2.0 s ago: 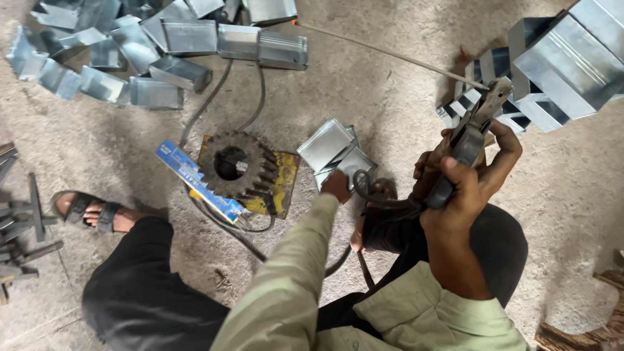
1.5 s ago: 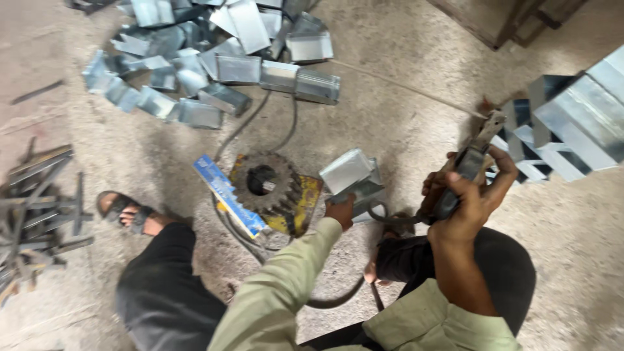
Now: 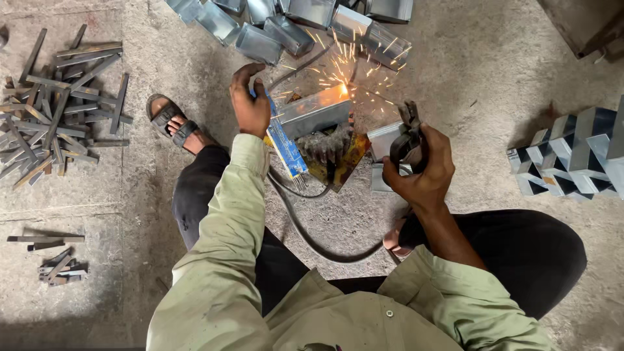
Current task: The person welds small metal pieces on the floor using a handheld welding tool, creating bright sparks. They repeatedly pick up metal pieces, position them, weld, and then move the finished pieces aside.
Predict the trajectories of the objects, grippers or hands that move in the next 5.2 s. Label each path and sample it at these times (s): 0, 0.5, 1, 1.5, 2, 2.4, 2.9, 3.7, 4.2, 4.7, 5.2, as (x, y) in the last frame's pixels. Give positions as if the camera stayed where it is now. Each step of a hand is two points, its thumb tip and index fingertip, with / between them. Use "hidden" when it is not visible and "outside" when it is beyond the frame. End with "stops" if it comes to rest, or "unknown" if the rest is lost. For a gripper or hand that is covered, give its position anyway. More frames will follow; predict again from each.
welding electrode holder with rod: (410, 139) (403, 139) (404, 136) (416, 134) (352, 155) (349, 150) (350, 148) (422, 121) (456, 132) (462, 132) (429, 149)
folded galvanized sheet metal box: (316, 110) (316, 110) (316, 110) (316, 110) (316, 110) (316, 110) (316, 110) (316, 110) (327, 106) (329, 117) (321, 111)
left hand: (257, 84)/(258, 67) (249, 81)/(254, 70) (251, 79)/(255, 68) (243, 80)/(244, 62) (222, 82)/(220, 72) (218, 85)/(215, 73) (218, 84)/(218, 73) (289, 97)/(279, 81) (331, 113)/(335, 104) (318, 105)/(322, 99) (320, 125)/(323, 108)
right hand: (388, 157)/(421, 124) (383, 156)/(415, 123) (385, 153)/(416, 121) (390, 152)/(428, 120) (341, 171)/(357, 137) (339, 169)/(350, 134) (342, 167)/(354, 134) (393, 140)/(437, 107) (424, 146)/(476, 115) (430, 144)/(483, 116) (405, 164)/(445, 131)

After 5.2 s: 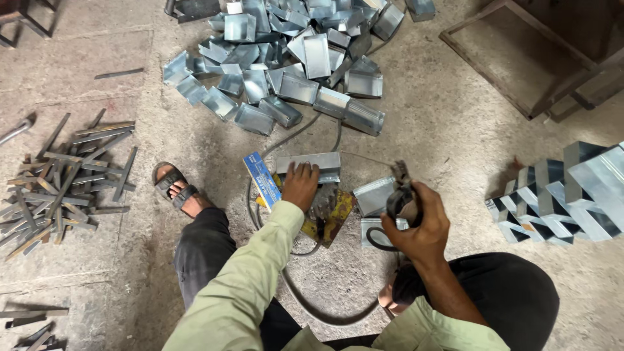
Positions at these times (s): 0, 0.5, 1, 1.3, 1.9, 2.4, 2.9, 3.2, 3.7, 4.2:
welding electrode holder with rod: (404, 197) (392, 201) (394, 197) (389, 197) (389, 193) (390, 192) (395, 191) (369, 190) (330, 194) (332, 192)
left hand: (311, 180)/(312, 165) (312, 196)/(315, 171) (312, 198)/(313, 186) (312, 198)/(313, 190) (314, 197)/(312, 190) (316, 197)/(316, 191) (314, 195)/(326, 176) (321, 196)/(334, 173) (329, 186)/(316, 162) (338, 207)/(333, 192)
right hand: (385, 212)/(414, 181) (377, 219)/(400, 187) (379, 213)/(402, 182) (376, 213)/(397, 181) (377, 210)/(397, 179) (377, 205)/(394, 178) (380, 204)/(401, 178) (355, 207)/(377, 176) (322, 209)/(333, 176) (328, 204)/(332, 181)

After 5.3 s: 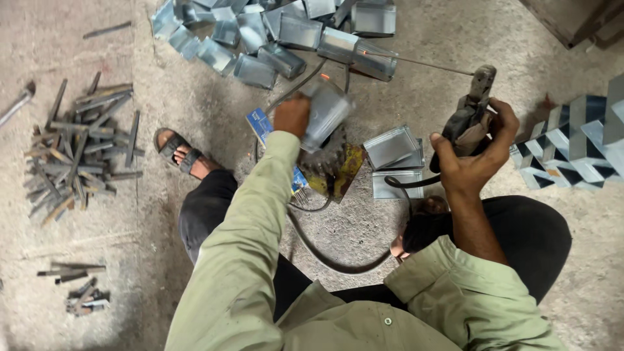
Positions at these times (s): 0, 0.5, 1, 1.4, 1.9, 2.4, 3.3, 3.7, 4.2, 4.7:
welding electrode holder with rod: (468, 119) (533, 116) (613, 149) (580, 119) (553, 125) (479, 141) (422, 155) (414, 160) (419, 146) (427, 146)
folded galvanized sheet metal box: (325, 115) (302, 1) hidden hidden hidden hidden hidden hidden hidden hidden
folded galvanized sheet metal box: (389, 147) (389, 147) (402, 140) (401, 133) (418, 132) (322, 147) (314, 129) (314, 124) (314, 118) (319, 117)
left hand: (303, 109)/(303, 107) (276, 27)/(270, 23) (391, 158)/(381, 135) (391, 179)/(394, 174) (390, 142)/(398, 125) (299, 171)/(304, 160) (311, 139)/(311, 126) (313, 145)/(313, 129) (315, 152)/(313, 148) (318, 156)/(316, 152)
right hand: (437, 133)/(489, 104) (508, 131)/(560, 104) outside (599, 123)/(599, 109) (565, 123)/(569, 115) (487, 129)/(501, 120) (399, 170)/(437, 134) (398, 164)/(413, 150) (400, 164)/(431, 128) (406, 163)/(440, 128)

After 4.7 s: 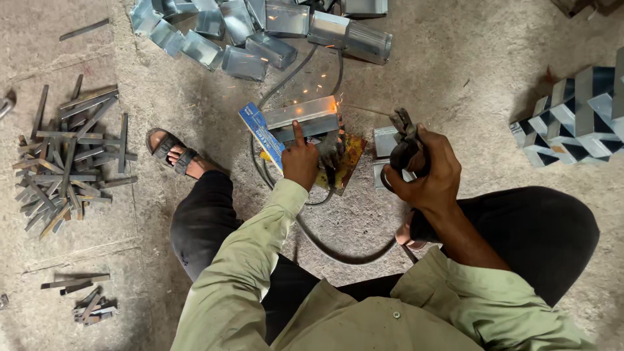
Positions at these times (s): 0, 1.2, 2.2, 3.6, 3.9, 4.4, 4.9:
welding electrode holder with rod: (407, 148) (402, 140) (346, 160) (324, 160) (330, 148) (405, 120) (423, 125)
folded galvanized sheet metal box: (302, 118) (303, 118) (310, 122) (318, 122) (310, 119) (315, 123) (304, 109)
left hand: (307, 154)/(305, 150) (307, 151)/(308, 152) (321, 155)/(334, 135) (339, 170)/(329, 159) (328, 156)/(319, 139) (307, 106)/(305, 95) (298, 105)/(300, 94)
right hand: (387, 165)/(418, 130) (386, 157)/(412, 122) (334, 180)/(348, 141) (317, 176)/(322, 141) (320, 166)/(333, 133) (380, 139)/(416, 101) (394, 142)/(436, 109)

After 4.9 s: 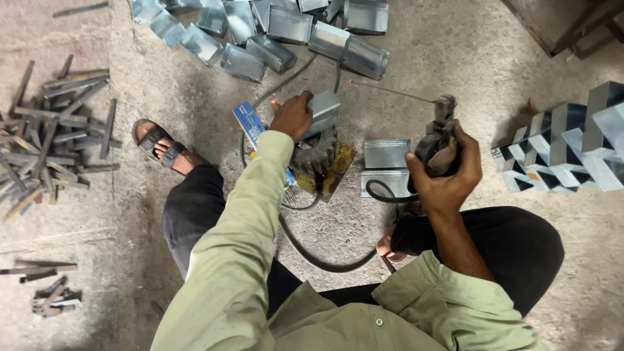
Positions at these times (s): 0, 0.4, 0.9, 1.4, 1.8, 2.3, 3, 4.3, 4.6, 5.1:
welding electrode holder with rod: (440, 139) (394, 141) (394, 144) (391, 137) (394, 139) (424, 150) (385, 153) (389, 149) stops
left hand: (308, 111)/(311, 100) (304, 113)/(304, 93) (263, 108)/(255, 95) (259, 106)/(253, 97) (260, 105)/(255, 97) (312, 148)/(311, 122) (325, 164)/(319, 138) stops
right hand: (410, 153)/(454, 126) (372, 152)/(404, 123) (380, 144)/(395, 122) (373, 153)/(402, 123) (373, 153)/(402, 123) (421, 134)/(434, 137) (365, 168)/(400, 135) (374, 165)/(399, 135) (378, 163)/(406, 134) (375, 163)/(400, 133)

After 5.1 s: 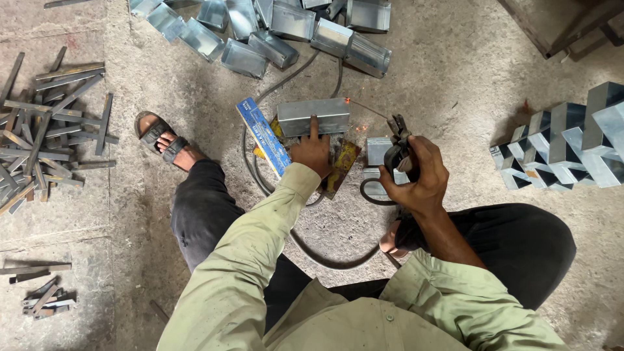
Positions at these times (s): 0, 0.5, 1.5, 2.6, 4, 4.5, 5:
welding electrode holder with rod: (401, 151) (402, 146) (396, 138) (410, 143) (339, 155) (354, 156) (484, 112)
left hand: (327, 167)/(323, 141) (328, 162)/(324, 142) (345, 216)/(346, 208) (340, 214)/(345, 207) (344, 218)/(349, 211) (351, 211)/(354, 207) (321, 113)/(330, 81)
right hand: (383, 166)/(411, 136) (385, 164)/(413, 134) (378, 157)/(409, 125) (393, 161)/(421, 129) (331, 169)/(342, 138) (342, 161)/(366, 128) (452, 123)/(513, 104)

